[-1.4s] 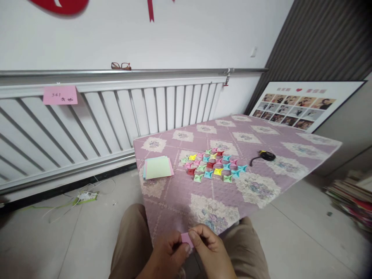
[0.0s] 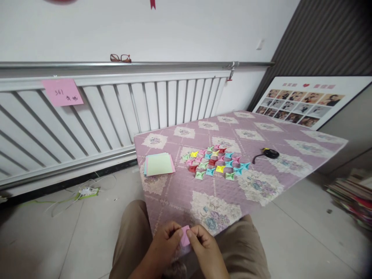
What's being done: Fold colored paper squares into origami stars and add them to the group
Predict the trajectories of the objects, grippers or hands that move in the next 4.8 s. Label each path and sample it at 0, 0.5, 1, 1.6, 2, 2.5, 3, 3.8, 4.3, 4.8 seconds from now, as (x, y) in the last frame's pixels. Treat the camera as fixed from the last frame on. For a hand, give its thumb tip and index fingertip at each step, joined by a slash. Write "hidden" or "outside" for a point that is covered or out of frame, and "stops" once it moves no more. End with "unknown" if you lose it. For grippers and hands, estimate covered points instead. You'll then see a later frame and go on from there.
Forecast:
small folded pink paper: (185, 236) (180, 231) stops
left hand: (184, 231)/(181, 239) (176, 231)/(178, 230) (174, 225)/(176, 226) (175, 226)/(176, 227) (174, 226)/(177, 228) (174, 226)/(176, 227) (174, 226)/(176, 227) (175, 226)/(176, 228) (175, 231)/(174, 233) (174, 233)/(172, 236)
right hand: (187, 228)/(190, 242) (185, 229)/(180, 226) (183, 227)/(180, 227) (183, 228)/(182, 230) (183, 228)/(181, 230) (182, 226)/(183, 229) (181, 226)/(182, 227) (183, 228)/(184, 232) (182, 229)/(184, 235) (183, 234)/(181, 234)

